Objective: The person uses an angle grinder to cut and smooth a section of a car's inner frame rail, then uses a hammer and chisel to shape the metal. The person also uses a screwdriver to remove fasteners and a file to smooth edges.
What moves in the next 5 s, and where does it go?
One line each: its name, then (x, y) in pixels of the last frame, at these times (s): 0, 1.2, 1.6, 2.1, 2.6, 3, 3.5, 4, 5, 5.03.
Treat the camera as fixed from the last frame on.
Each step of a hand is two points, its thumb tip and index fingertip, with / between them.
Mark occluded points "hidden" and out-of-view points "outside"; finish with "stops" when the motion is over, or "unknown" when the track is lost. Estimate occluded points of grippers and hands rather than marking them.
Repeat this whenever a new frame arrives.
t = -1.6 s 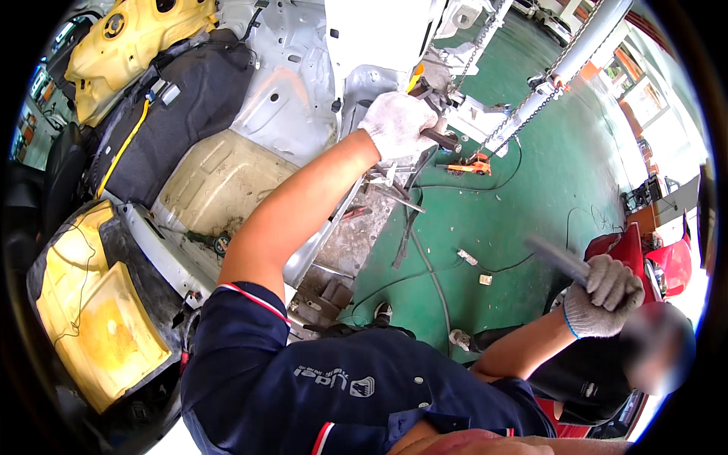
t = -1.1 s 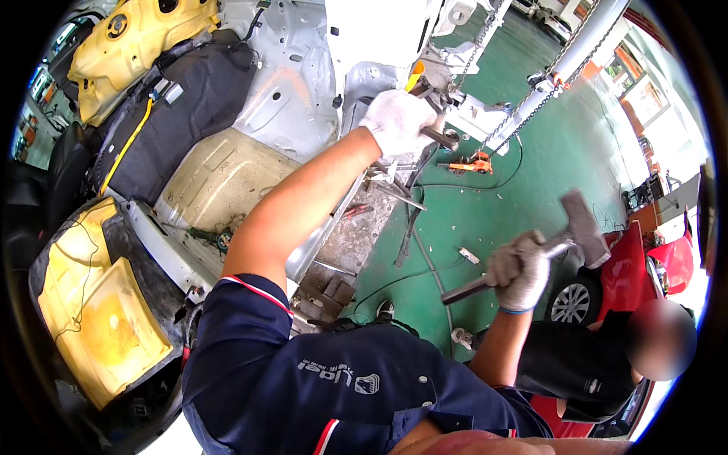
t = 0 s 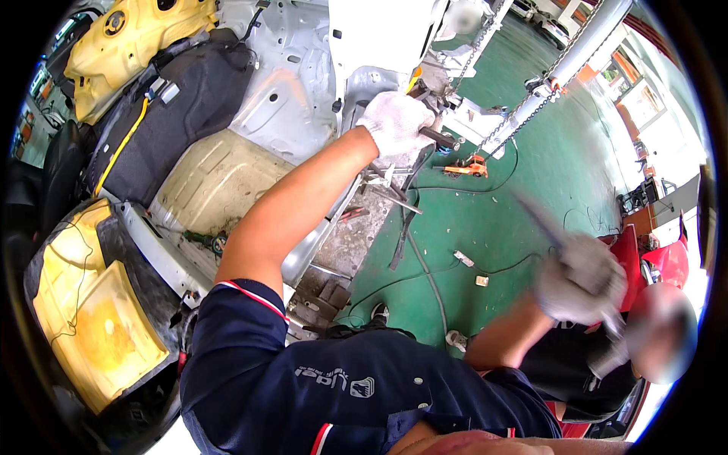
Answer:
short sledge hammer: (582, 279) (529, 265) (597, 280) (497, 262) (481, 286) (479, 287) (579, 283) (524, 259) (469, 261) (466, 266)
dark steel chisel: (429, 133) (433, 139) (420, 150) (415, 171) (420, 176) (415, 155) (410, 151) (412, 152) (407, 166) (408, 176)
left hand: (434, 137)/(418, 132) (434, 133)/(415, 135) (414, 147)/(408, 142) (419, 162)/(406, 162) (439, 166)/(413, 165) (432, 148)/(407, 147) (423, 140)/(403, 143) (424, 141)/(411, 142) (436, 155)/(413, 170) (439, 163)/(415, 179)
right hand: (594, 254)/(576, 263) (515, 250)/(512, 262) (630, 288)/(615, 300) (465, 257)/(464, 266) (468, 273)/(465, 280) (467, 274)/(466, 284) (589, 272)/(573, 287) (498, 239)/(497, 247) (454, 256)/(453, 261) (454, 262)/(453, 267)

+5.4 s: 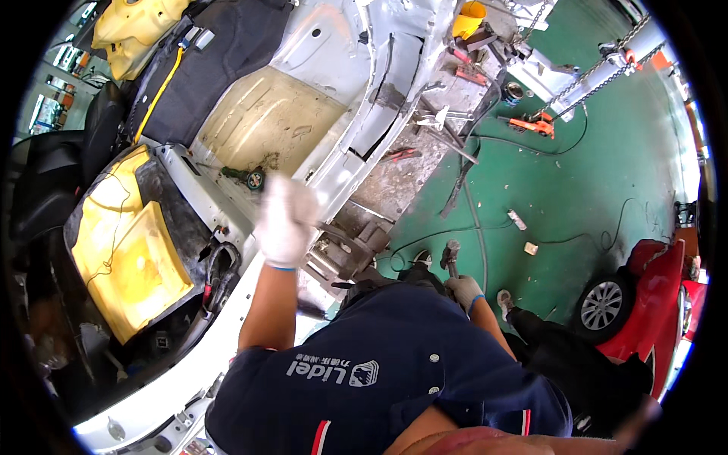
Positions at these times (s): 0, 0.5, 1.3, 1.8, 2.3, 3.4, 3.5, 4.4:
short sledge hammer: (454, 271) (436, 241) (408, 199) (402, 183) (401, 193) stops
dark steel chisel: (329, 156) (270, 181) stops
left hand: (268, 170)/(289, 210) (284, 174)/(273, 173) (290, 176)/(281, 175) (266, 177)/(258, 172) (374, 155)/(346, 156) (367, 122)/(376, 129) (356, 125)/(368, 127) (371, 129)/(383, 131)
right hand: (447, 283)/(449, 288) (419, 246)/(421, 250) (422, 223)/(421, 210) (409, 204)/(409, 204) (497, 234)/(500, 234) (451, 147)/(448, 145) (439, 122)/(432, 112) (408, 120)/(403, 85)

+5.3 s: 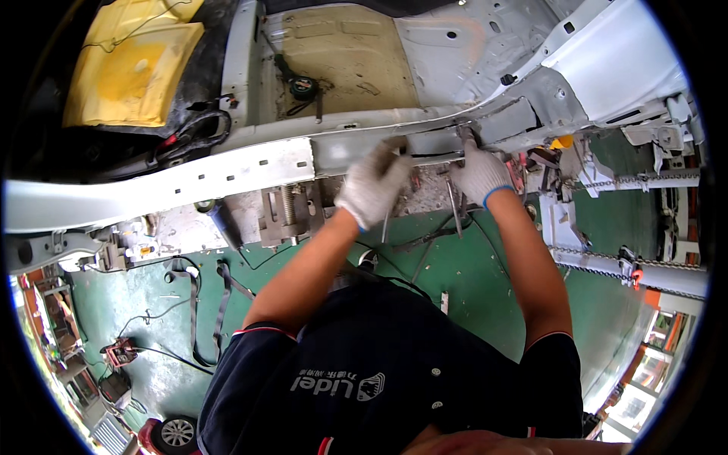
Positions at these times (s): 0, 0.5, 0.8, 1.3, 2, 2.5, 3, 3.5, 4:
long screwdriver with green and black handle: (279, 60) (279, 60) (276, 53) (367, 171) (401, 178) (363, 191) (385, 175) (387, 200) (405, 209)
left hand: (408, 161)/(399, 138) (291, 69)/(277, 76) (291, 60)/(284, 69) (330, 186)/(343, 164) (368, 177)/(364, 161) (334, 205)/(338, 183) (363, 184)/(363, 172) (376, 229)/(369, 194) (364, 193)/(370, 195)
right hand: (456, 166)/(471, 139) (404, 268)/(410, 258) (406, 293)/(412, 289) (413, 272)/(416, 267) (408, 284)/(407, 279) (423, 273)/(422, 268) (406, 267)/(406, 260) (407, 257)/(405, 257) (393, 192)/(386, 202)

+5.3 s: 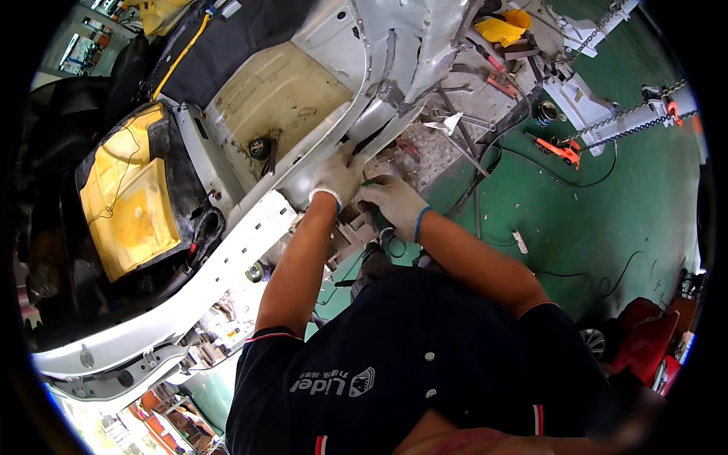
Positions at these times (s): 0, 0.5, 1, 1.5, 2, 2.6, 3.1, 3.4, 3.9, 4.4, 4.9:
long screwdriver with green and black handle: (366, 187) (383, 188) (432, 152) (394, 148) (364, 132) (373, 150) (368, 142) (372, 141) (363, 131) (350, 106) (348, 98)
left hand: (360, 155)/(349, 144) (369, 146)/(357, 145) (387, 136)/(390, 142) (383, 126)/(392, 127) (371, 128)/(393, 133) (339, 192)/(333, 156) (334, 173)/(335, 149) (341, 175)/(345, 157) (338, 165)/(332, 138) (323, 124)/(329, 108) (321, 132)/(337, 96)
right hand: (362, 196)/(361, 202) (384, 204)/(383, 211) (423, 169)/(427, 149) (380, 160)/(386, 160) (363, 122)/(351, 136) (355, 137)/(358, 146) (351, 131)/(352, 138) (348, 132)/(352, 139) (339, 122)/(338, 131) (334, 95)/(327, 106) (344, 83)/(338, 89)

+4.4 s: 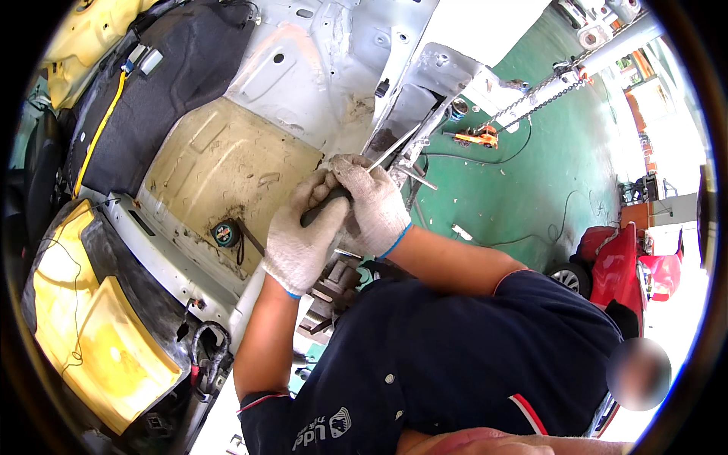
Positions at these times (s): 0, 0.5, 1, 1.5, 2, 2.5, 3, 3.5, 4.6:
long screwdriver with green and black handle: (362, 174) (378, 171) (384, 180) (384, 186) (381, 185) (388, 186) (386, 195) (386, 192) (417, 205)
left hand: (341, 202)/(330, 179) (366, 217)/(366, 170) (373, 237)/(367, 185) (374, 232)/(362, 193) (372, 229)/(360, 182) (331, 301)/(258, 228) (320, 301)/(281, 245) (380, 239)/(339, 200) (417, 233)/(400, 206)
right hand: (340, 164)/(332, 178) (370, 154)/(348, 158) (363, 173)/(350, 173) (365, 175)/(353, 177) (369, 167)/(351, 164) (365, 177)/(351, 171) (367, 174)/(356, 166) (371, 173)/(354, 170) (394, 220)/(389, 220)

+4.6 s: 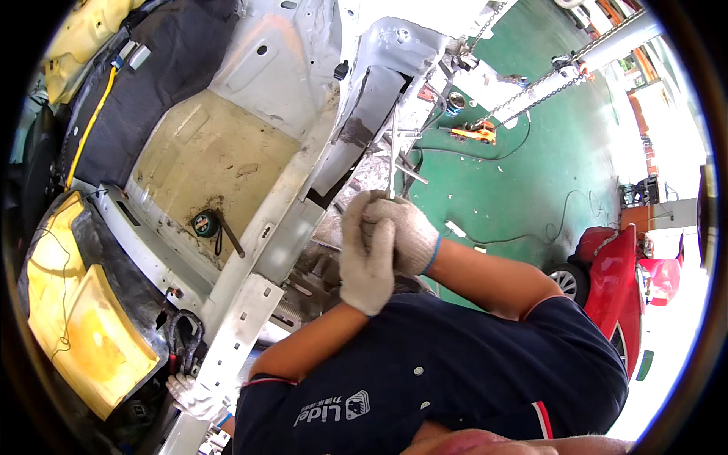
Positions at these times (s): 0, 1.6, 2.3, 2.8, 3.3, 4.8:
long screwdriver with green and black handle: (390, 196) (430, 187) (407, 191) (421, 195) (469, 170) (460, 134)
left hand: (386, 224)/(371, 196) (469, 237)/(419, 181) (397, 161)/(412, 166) (412, 145)/(426, 153) (446, 137)/(454, 137) (460, 118)/(460, 115)
right hand: (366, 211)/(361, 211) (418, 209)/(417, 214) (383, 196)/(395, 205) (410, 239)/(402, 235) (482, 199)/(482, 193) (471, 142)/(472, 125)

